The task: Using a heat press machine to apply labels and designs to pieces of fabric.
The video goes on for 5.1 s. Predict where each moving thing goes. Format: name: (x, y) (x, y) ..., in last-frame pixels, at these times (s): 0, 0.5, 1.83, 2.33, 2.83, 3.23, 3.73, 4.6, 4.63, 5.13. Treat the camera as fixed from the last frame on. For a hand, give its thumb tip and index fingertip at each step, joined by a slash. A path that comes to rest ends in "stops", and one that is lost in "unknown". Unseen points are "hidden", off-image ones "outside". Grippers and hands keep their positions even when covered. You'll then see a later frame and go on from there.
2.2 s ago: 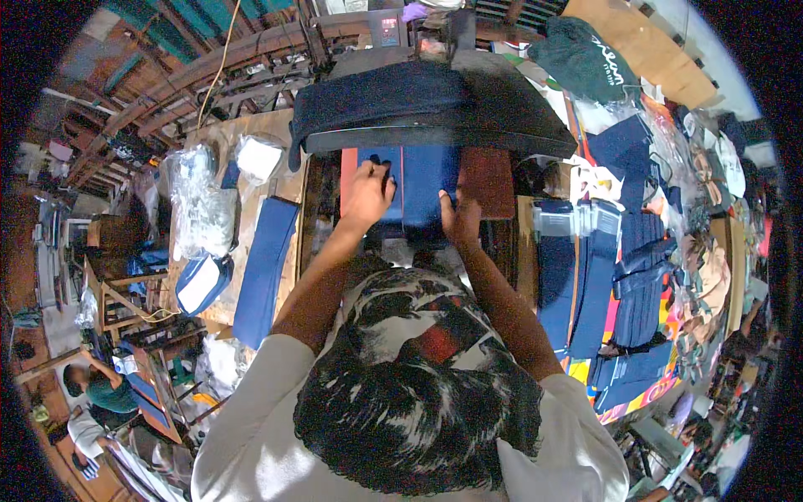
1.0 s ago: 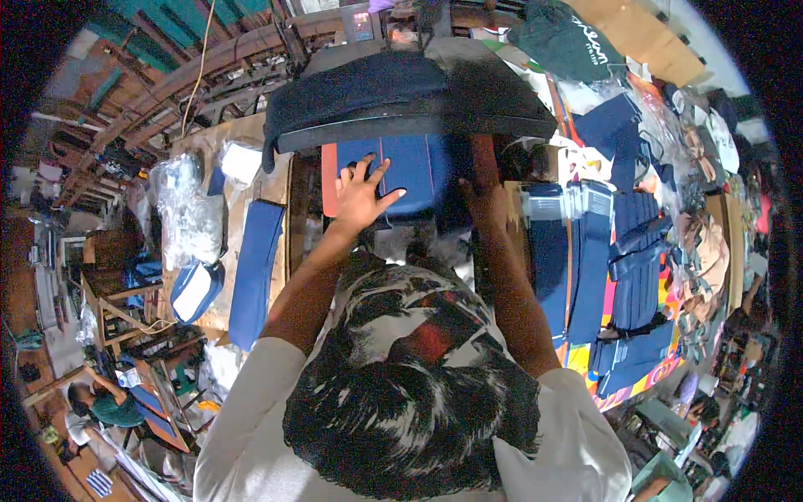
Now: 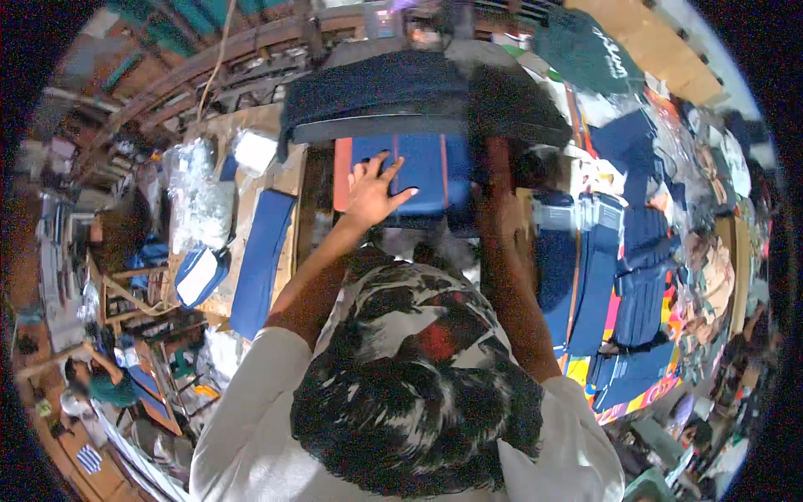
translucent printed transfer label: hidden hidden hidden hidden hidden hidden hidden (331, 202) (337, 200) (394, 191)
translucent printed transfer label: hidden hidden hidden hidden hidden hidden hidden (327, 204) (333, 202) (390, 192)
translucent printed transfer label: hidden hidden hidden hidden hidden hidden hidden (309, 206) (313, 205) (362, 193)
left hand: (413, 193)/(401, 160) (420, 195)/(407, 161) (280, 163)/(264, 153) (275, 161)/(267, 152) (269, 164)/(262, 157) (275, 159)/(273, 155) (267, 171)/(275, 165) (301, 205)/(292, 189) (305, 206)/(296, 189) (375, 199)/(361, 175)
right hand: (472, 189)/(500, 172) (474, 187)/(476, 161) (351, 260)/(358, 254) (475, 312)/(473, 315) (478, 302)/(476, 300) (485, 304)/(479, 303) (475, 298)/(471, 301) (343, 211)/(348, 203) (347, 210)/(353, 203) (413, 207)/(411, 204)

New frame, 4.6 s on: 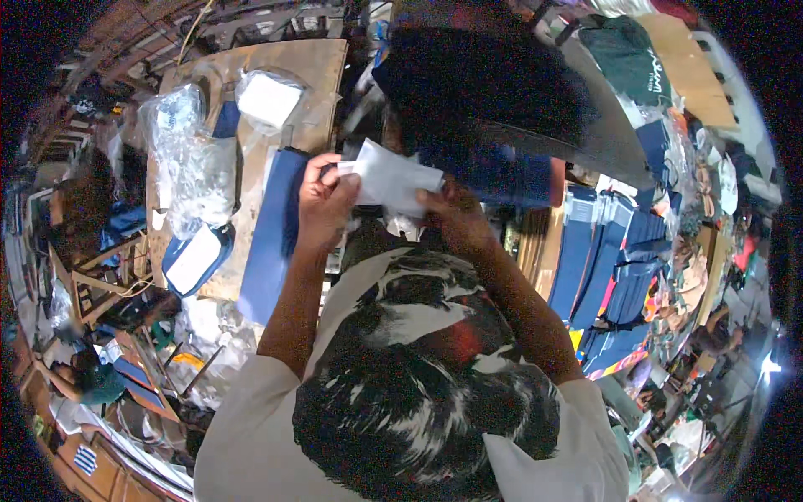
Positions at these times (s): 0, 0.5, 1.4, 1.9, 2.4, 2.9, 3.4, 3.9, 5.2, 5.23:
translucent printed transfer label: (397, 178) (457, 172) (390, 185) (327, 190) (264, 224) (279, 228) (289, 218) (290, 219) (474, 166) (471, 163)
translucent printed transfer label: (391, 179) (453, 173) (383, 189) (320, 192) (261, 226) (275, 231) (284, 221) (285, 222) (465, 166) (466, 164)
translucent printed transfer label: (363, 179) (423, 170) (357, 196) (296, 199) (244, 241) (259, 246) (264, 233) (266, 236) (438, 150) (439, 149)
translucent printed transfer label: hidden hidden (441, 199) (354, 171) (270, 129) (255, 119) (246, 117) (268, 106) (297, 96) (297, 96)
left hand: (353, 180)/(340, 157) (439, 181)/(423, 150) (387, 200)/(370, 188) (320, 200)/(306, 189) (255, 235)/(245, 231) (270, 239)/(260, 235) (277, 228)/(266, 224) (278, 229)/(269, 225) (442, 157)/(442, 151) (442, 157)/(442, 150)
right hand: (417, 195)/(412, 182) (473, 192)/(466, 185) (443, 191)/(433, 185) (397, 174)/(398, 181) (314, 120)/(322, 116) (316, 118)/(317, 110) (299, 108)/(301, 100) (307, 119)/(309, 107) (503, 173)/(501, 168) (497, 174)/(501, 164)

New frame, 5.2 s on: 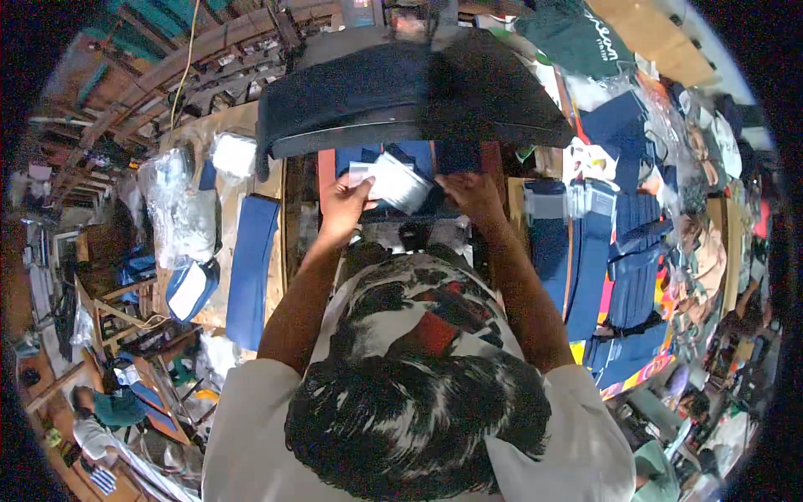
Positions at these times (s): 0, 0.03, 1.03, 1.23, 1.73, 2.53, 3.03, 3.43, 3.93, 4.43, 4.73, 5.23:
translucent printed transfer label: (404, 183) (405, 181) (459, 141) (452, 143) (458, 143) stops
translucent printed transfer label: (394, 184) (394, 182) (389, 179) (382, 179) (364, 179) stops
translucent printed transfer label: (366, 176) (367, 175) (347, 180) stops
left hand: (369, 181)/(371, 176) (369, 181)/(371, 175) (406, 174)/(391, 168) (427, 172)/(412, 167) (456, 178)/(449, 148) unknown
right hand: (441, 183)/(444, 179) (436, 186)/(442, 175) (466, 136)/(463, 135) (459, 137)/(459, 136) (462, 146)/(472, 136) (461, 152)/(468, 142) stops

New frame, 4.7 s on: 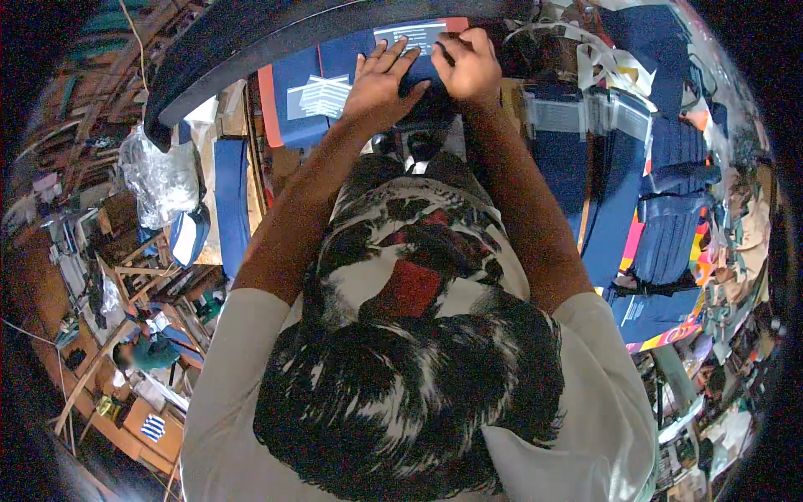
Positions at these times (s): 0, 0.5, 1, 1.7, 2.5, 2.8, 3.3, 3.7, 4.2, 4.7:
translucent printed transfer label: (410, 38) (409, 39) (409, 38) (408, 39) (412, 40) (387, 41) stops
translucent printed transfer label: (327, 95) (327, 95) (327, 95) (327, 95) (327, 95) (327, 95) (346, 90) (346, 84) (369, 44) (361, 52)
translucent printed transfer label: (307, 102) (307, 102) (307, 102) (307, 102) (307, 102) (307, 102) (324, 99) (326, 98) (289, 102) (289, 102)
right hand: (431, 51)/(438, 39) (437, 50)/(443, 39) (438, 50)/(444, 38) (436, 50)/(444, 40) (440, 48)/(447, 38) (424, 59)/(435, 51) (354, 113)/(376, 79) (354, 97)/(371, 81) (368, 46)/(369, 49) (361, 58)/(371, 61)

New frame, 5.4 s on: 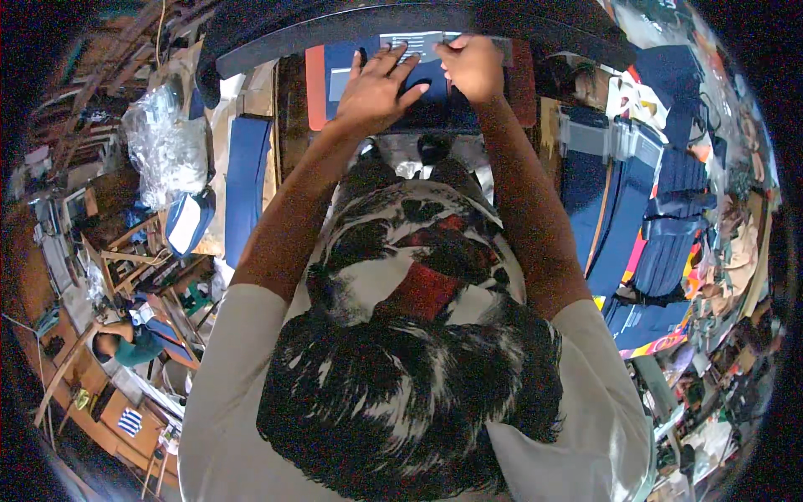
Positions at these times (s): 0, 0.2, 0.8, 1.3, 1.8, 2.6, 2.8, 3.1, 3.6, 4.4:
translucent printed transfer label: (341, 84) (341, 84) (341, 84) (341, 84) (341, 84) (341, 84) (341, 84) (341, 84) (341, 84) (381, 82)
left hand: (426, 90)/(415, 55) (430, 90)/(421, 56) (428, 90)/(420, 56) (425, 92)/(421, 55) (426, 91)/(420, 55) (423, 89)/(420, 56) (423, 89)/(420, 56) (419, 78)/(416, 52) (412, 53)/(408, 39) (358, 99)/(353, 64)
right hand: (435, 49)/(445, 56) (441, 47)/(453, 52) (434, 68)/(434, 55) (425, 75)/(428, 57) (426, 74)/(429, 57) (429, 71)/(432, 55) (430, 71)/(432, 55) (430, 71)/(433, 57) (430, 67)/(437, 56) (397, 92)/(413, 67)

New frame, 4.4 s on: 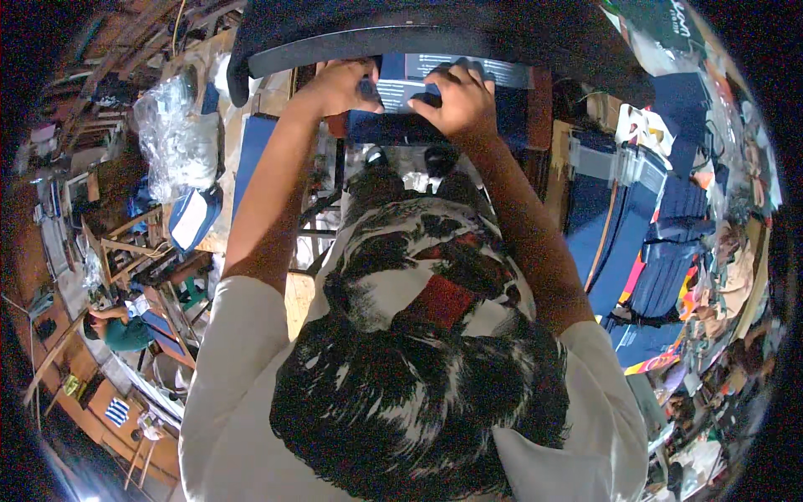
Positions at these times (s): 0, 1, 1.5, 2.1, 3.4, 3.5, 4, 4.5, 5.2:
translucent printed transfer label: (400, 95) (400, 98) (392, 95) (394, 72) (373, 61) stops
left hand: (374, 109)/(371, 74) (376, 108)/(381, 76) (377, 107)/(376, 75) (388, 97)/(373, 64) (392, 100)/(384, 66) (388, 98)/(383, 66) (386, 98)/(383, 66) (389, 100)/(383, 67) (383, 87)/(377, 64)
right hand: (414, 106)/(431, 82) (410, 111)/(422, 78) (408, 101)/(418, 92) (408, 72)/(414, 69) (397, 100)/(399, 75) stops

